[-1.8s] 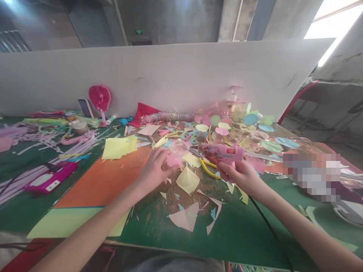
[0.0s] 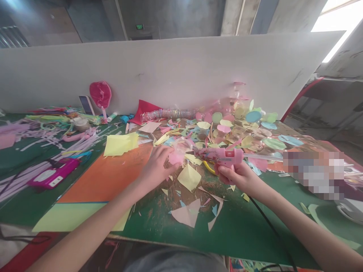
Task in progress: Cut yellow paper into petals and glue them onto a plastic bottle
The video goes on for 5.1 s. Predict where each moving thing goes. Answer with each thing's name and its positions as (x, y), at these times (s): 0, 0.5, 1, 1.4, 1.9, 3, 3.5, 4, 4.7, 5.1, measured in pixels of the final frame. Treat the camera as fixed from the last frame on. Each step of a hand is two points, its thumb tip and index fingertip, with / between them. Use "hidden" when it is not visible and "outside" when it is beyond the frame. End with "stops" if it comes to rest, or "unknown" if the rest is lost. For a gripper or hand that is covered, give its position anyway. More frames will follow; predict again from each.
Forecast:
clear plastic bottle piece with pink paper end: (178, 153) (178, 153) (181, 156) (184, 159) (184, 160) (177, 152) (151, 144) (133, 147) (138, 148) (147, 153)
pink hot glue gun: (226, 156) (226, 157) (228, 154) (226, 155) (225, 155) (232, 147) (246, 157) (256, 165) (259, 172) (267, 178)
left hand: (178, 163)/(176, 155) (178, 163)/(176, 154) (181, 166)/(179, 156) (184, 170)/(183, 157) (183, 170)/(184, 157) (177, 161)/(175, 152) (153, 152)/(149, 145) (136, 155)/(131, 152) (141, 156)/(135, 153) (147, 161)/(143, 155)
right hand: (217, 166)/(228, 180) (217, 166)/(230, 181) (219, 162)/(232, 180) (216, 163)/(230, 180) (213, 164)/(227, 178) (221, 154)/(230, 174) unknown

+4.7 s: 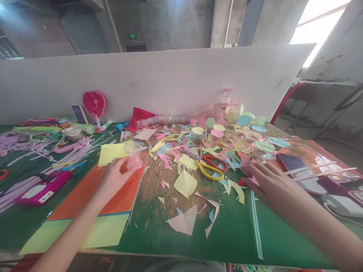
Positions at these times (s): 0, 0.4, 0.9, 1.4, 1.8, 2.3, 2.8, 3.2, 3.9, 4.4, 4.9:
clear plastic bottle piece with pink paper end: (134, 156) (142, 161) (143, 162) (163, 174) (176, 184) (175, 184) (174, 183) (173, 184) (171, 185) stops
pink hot glue gun: (251, 175) (259, 181) stops
small yellow paper square: (185, 184) (183, 184) (196, 158) (196, 156) (188, 163) (184, 166) (180, 164) (175, 168) (173, 175) stops
left hand: (137, 165)/(130, 162) (143, 170)/(139, 164) (144, 170)/(139, 166) (162, 185)/(161, 175) (174, 194)/(174, 183) (175, 194)/(174, 185) (175, 194)/(171, 189) (176, 194)/(172, 189) (175, 194)/(172, 188) (175, 192)/(169, 190) (175, 192)/(173, 179)
right hand: (242, 180)/(241, 175) (183, 189)/(183, 172) (195, 159)/(194, 162) (201, 152)/(203, 163) (194, 159)/(190, 167) (189, 164)/(188, 176) (185, 173)/(172, 166) (182, 178)/(169, 172) (173, 197)/(167, 173) (177, 191)/(170, 165) (180, 187)/(171, 164)

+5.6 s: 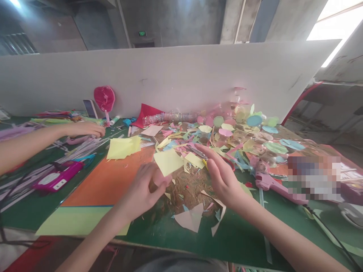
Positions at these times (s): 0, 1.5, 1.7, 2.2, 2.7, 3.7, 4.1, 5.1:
clear plastic bottle piece with pink paper end: (163, 175) (151, 169) (152, 170) (157, 177) (159, 177) (160, 176) (160, 176) (179, 172)
small yellow paper square: (168, 161) (166, 171) (163, 177) (163, 186) (164, 186) (164, 186) (164, 186) (191, 162)
left hand: (168, 181)/(169, 172) (149, 175)/(150, 156) (154, 175)/(156, 153) (160, 178)/(165, 162) (160, 180)/(166, 161) (230, 230)/(232, 237) (168, 169)/(166, 160) (175, 185)/(176, 170)
right hand: (204, 164)/(192, 149) (201, 168)/(200, 173) (201, 168)/(201, 173) (201, 168)/(201, 173) (200, 170)/(200, 174) (201, 167)/(199, 173) (204, 163)/(203, 167) (191, 170)/(188, 150)

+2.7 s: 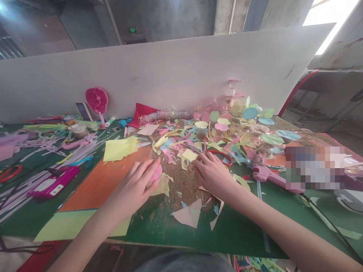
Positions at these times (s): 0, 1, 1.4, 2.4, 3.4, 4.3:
clear plastic bottle piece with pink paper end: (155, 176) (155, 176) (155, 176) (175, 170) (179, 169) (168, 149)
small yellow paper square: (161, 185) (161, 185) (161, 185) (186, 160) (186, 154) (167, 139)
left hand: (157, 180)/(162, 160) (227, 224)/(229, 231) (163, 168)/(161, 159) (171, 183)/(171, 169) (178, 169)/(178, 166) (169, 147)/(168, 144)
right hand: (196, 167)/(197, 171) (197, 163)/(196, 169) (201, 159)/(199, 163) (186, 168)/(183, 148) (194, 163)/(181, 152) (214, 160)/(216, 159)

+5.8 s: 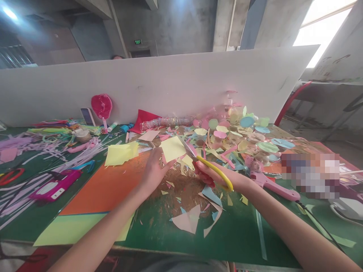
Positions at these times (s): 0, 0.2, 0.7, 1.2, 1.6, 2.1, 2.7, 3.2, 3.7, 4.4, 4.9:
small yellow paper square: (173, 148) (173, 149) (173, 152) (165, 145) (169, 149) (170, 150) (171, 152) (171, 148) (162, 144) (171, 149) (171, 145)
left hand: (174, 159)/(170, 153) (172, 158)/(168, 152) (177, 163)/(172, 154) (169, 159)/(168, 147) (167, 162)/(172, 150) (167, 162)/(172, 150) (174, 162)/(171, 151) (171, 158)/(170, 154) (165, 151)/(168, 150) (174, 159)/(172, 159) (170, 156)/(169, 151)

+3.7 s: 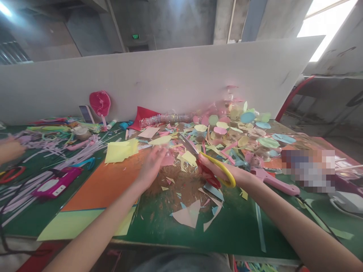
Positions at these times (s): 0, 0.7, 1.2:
small yellow paper square: (161, 141) (170, 145) (171, 141)
left hand: (164, 147)/(167, 147) (173, 155)/(171, 156) (170, 152)/(168, 148)

